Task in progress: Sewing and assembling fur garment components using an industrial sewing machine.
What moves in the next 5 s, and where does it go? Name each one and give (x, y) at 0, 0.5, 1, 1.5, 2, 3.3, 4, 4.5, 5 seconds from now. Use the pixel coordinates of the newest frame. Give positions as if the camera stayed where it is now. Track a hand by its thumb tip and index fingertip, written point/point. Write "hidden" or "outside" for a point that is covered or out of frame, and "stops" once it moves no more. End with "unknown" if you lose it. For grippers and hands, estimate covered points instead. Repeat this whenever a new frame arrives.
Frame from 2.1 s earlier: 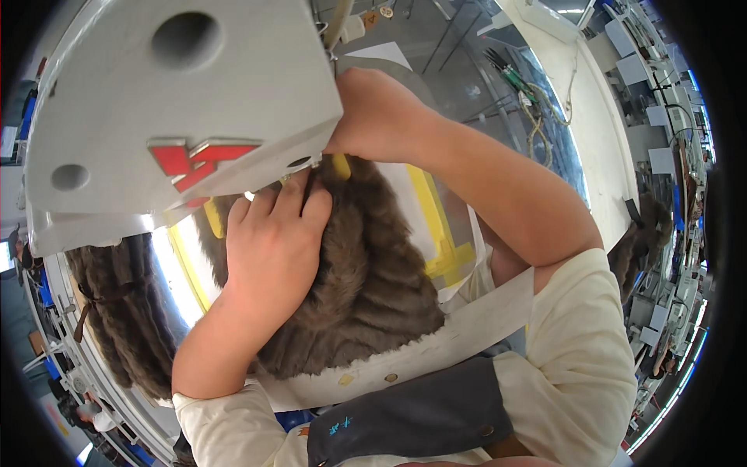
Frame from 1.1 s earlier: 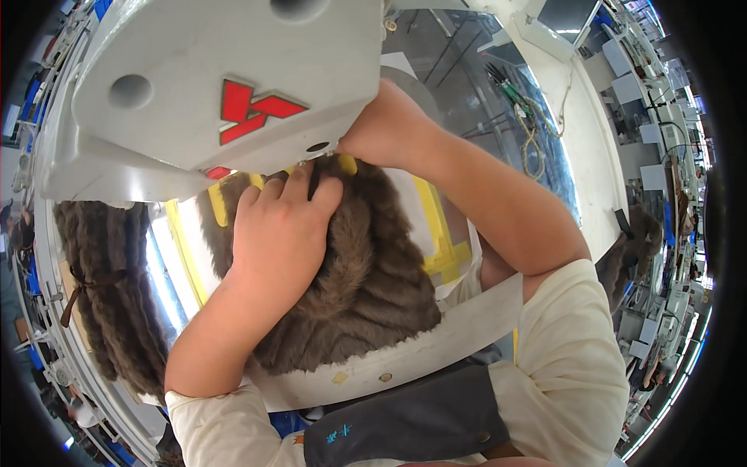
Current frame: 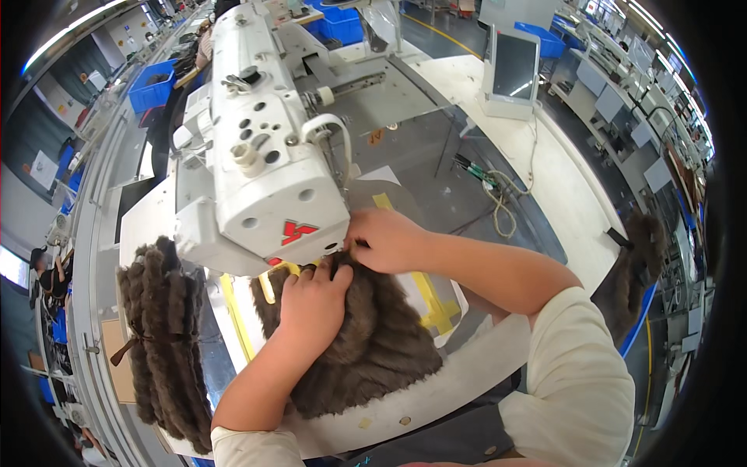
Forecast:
brown fur panel with fur loop handle: (360, 336) (357, 333) (359, 335) (362, 335) (363, 333) (373, 323) (368, 322) (358, 326) (357, 326)
left hand: (334, 289)/(337, 278) (334, 290)/(337, 275) (331, 295)/(337, 273) (338, 294)/(342, 271) (342, 298)/(347, 272) (350, 299)/(352, 261) (335, 294)/(338, 259) (322, 294)/(330, 273) (317, 299)/(330, 274)
right hand: (362, 246)/(353, 243) (368, 263)/(354, 263) (367, 264)/(356, 264) (373, 260)/(361, 261) (377, 253)/(352, 256) (374, 222)/(358, 218) (363, 222)/(349, 215) (372, 263)/(343, 257) (369, 267)/(346, 264)

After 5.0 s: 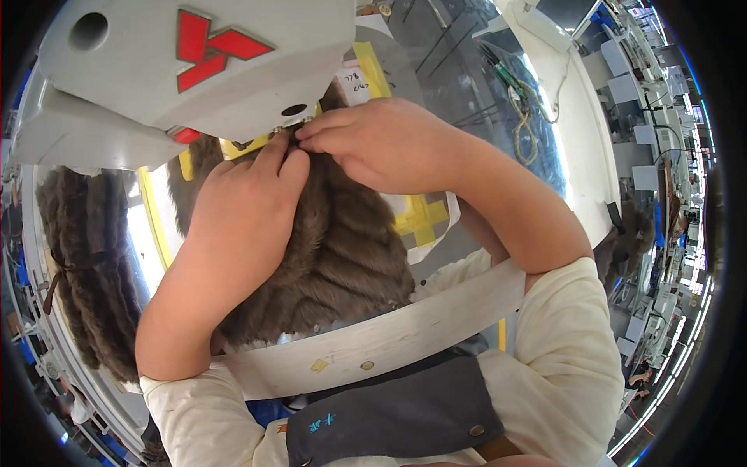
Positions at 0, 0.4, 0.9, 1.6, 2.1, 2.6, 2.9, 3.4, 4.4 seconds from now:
brown fur panel with fur loop handle: (320, 239) (325, 247) (333, 248) (322, 250) (377, 225) (403, 258) (409, 292) (399, 343) (448, 344)
left hand: (267, 197)/(289, 161) (281, 214)/(300, 175) (289, 230)/(312, 182) (287, 222)/(304, 178) (361, 259)/(351, 231) (395, 321)/(390, 302) (334, 260)/(297, 224) (306, 338)/(290, 272) (312, 415)/(294, 414)
right hand: (346, 155)/(313, 147) (351, 164)/(326, 160) (359, 165)/(347, 167) (348, 169)/(329, 166) (414, 160)/(390, 137) (448, 165)/(431, 144) (472, 212)/(464, 187) (499, 314)/(495, 271) (534, 373)/(540, 408)

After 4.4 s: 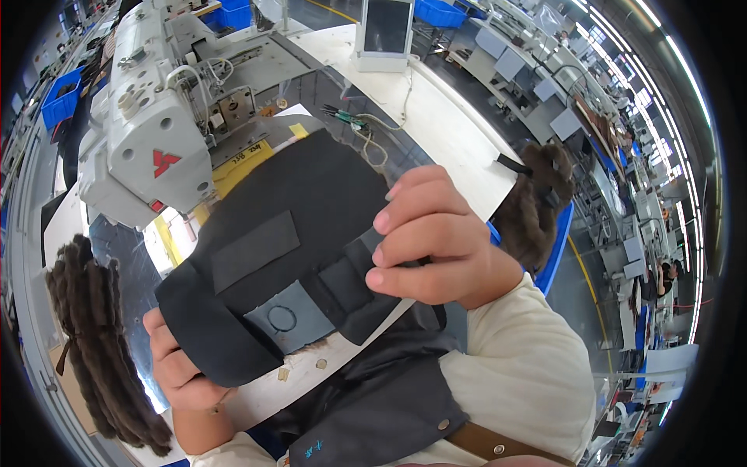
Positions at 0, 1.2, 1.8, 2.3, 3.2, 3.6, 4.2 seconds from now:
brown fur panel with fur loop handle: (280, 257) (296, 262) (308, 265) (313, 266) (390, 237) (526, 198) (515, 223)
left hand: (247, 366)/(232, 363) (242, 363)/(230, 365) (245, 359)/(232, 366) (243, 358)/(229, 372) (213, 297)/(207, 292) (251, 301)/(250, 296) (261, 280)/(260, 284)
right hand: (369, 266)/(377, 282) (390, 281)/(407, 290) (403, 293)/(419, 306) (400, 296)/(413, 320) (431, 183)/(427, 156) (571, 175)/(567, 166) (549, 204)/(546, 206)

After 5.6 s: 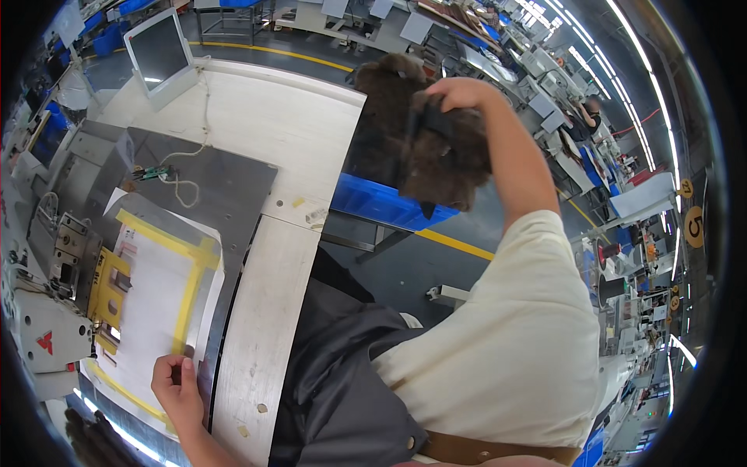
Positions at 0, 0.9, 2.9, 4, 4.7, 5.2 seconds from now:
brown fur panel with fur loop handle: (444, 154) (393, 148) hidden hidden hidden hidden
brown chevron fur panel with black straps: hidden hidden outside outside hidden (150, 384)
right hand: (443, 113)/(423, 105) (396, 157)/(416, 142) (196, 275)/(188, 275) (198, 282)/(194, 279) (197, 305)/(187, 299) (139, 395)/(109, 371)

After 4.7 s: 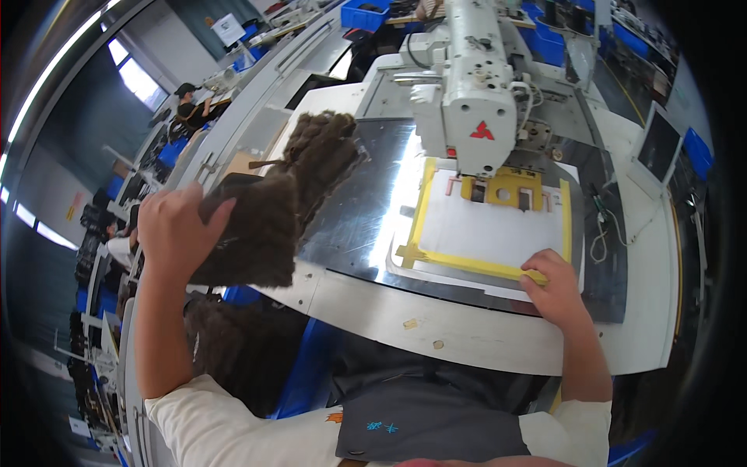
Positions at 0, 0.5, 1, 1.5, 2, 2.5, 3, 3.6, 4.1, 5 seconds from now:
brown chevron fur panel with black straps: (243, 231) (477, 251) (487, 268) (463, 302) (456, 316) (462, 322) (457, 308) (462, 326) (469, 318) (471, 300)
left hand: (224, 208)/(191, 215) (461, 216)/(407, 203) (391, 219)/(407, 190) (429, 263)/(431, 237) (434, 272)/(428, 255) (420, 276)/(419, 270) (411, 266)/(402, 256) (418, 292)/(402, 270) (451, 254)/(465, 218) (437, 177)/(426, 185)
right hand: (526, 280)/(527, 269) (511, 263)/(513, 226) (540, 289)/(544, 252) (534, 322)/(528, 281) (509, 299)/(495, 290) (520, 326)/(505, 314) (562, 294)/(552, 274) (527, 321)/(539, 271) (509, 265)/(510, 253) (542, 200)/(553, 206)

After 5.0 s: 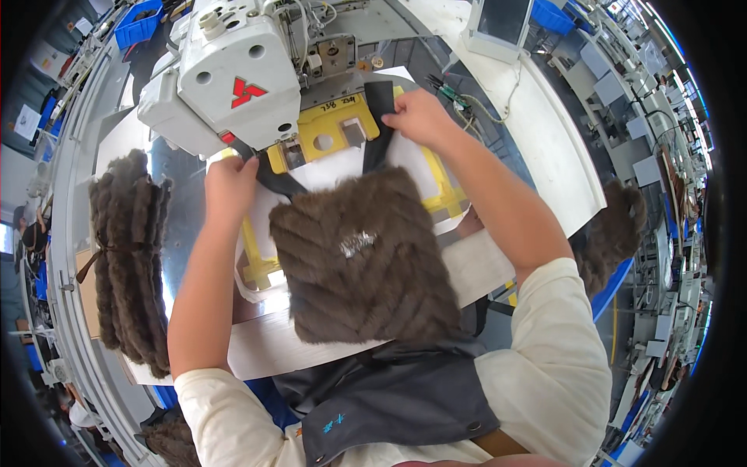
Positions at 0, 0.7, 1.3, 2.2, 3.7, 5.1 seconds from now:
brown chevron fur panel with black straps: (362, 259) (356, 244) (357, 230) (354, 216) (356, 220) (348, 218)
left hand: (252, 160)/(246, 175) (283, 221)/(262, 198) (277, 199)/(267, 178) (265, 196)/(261, 179) (260, 197)/(258, 195) (272, 193)/(272, 188)
right hand: (384, 121)/(401, 122) (404, 180)/(404, 160) (396, 165)/(392, 148) (389, 152)/(382, 130) (387, 160)/(381, 134) (402, 145)/(388, 123)

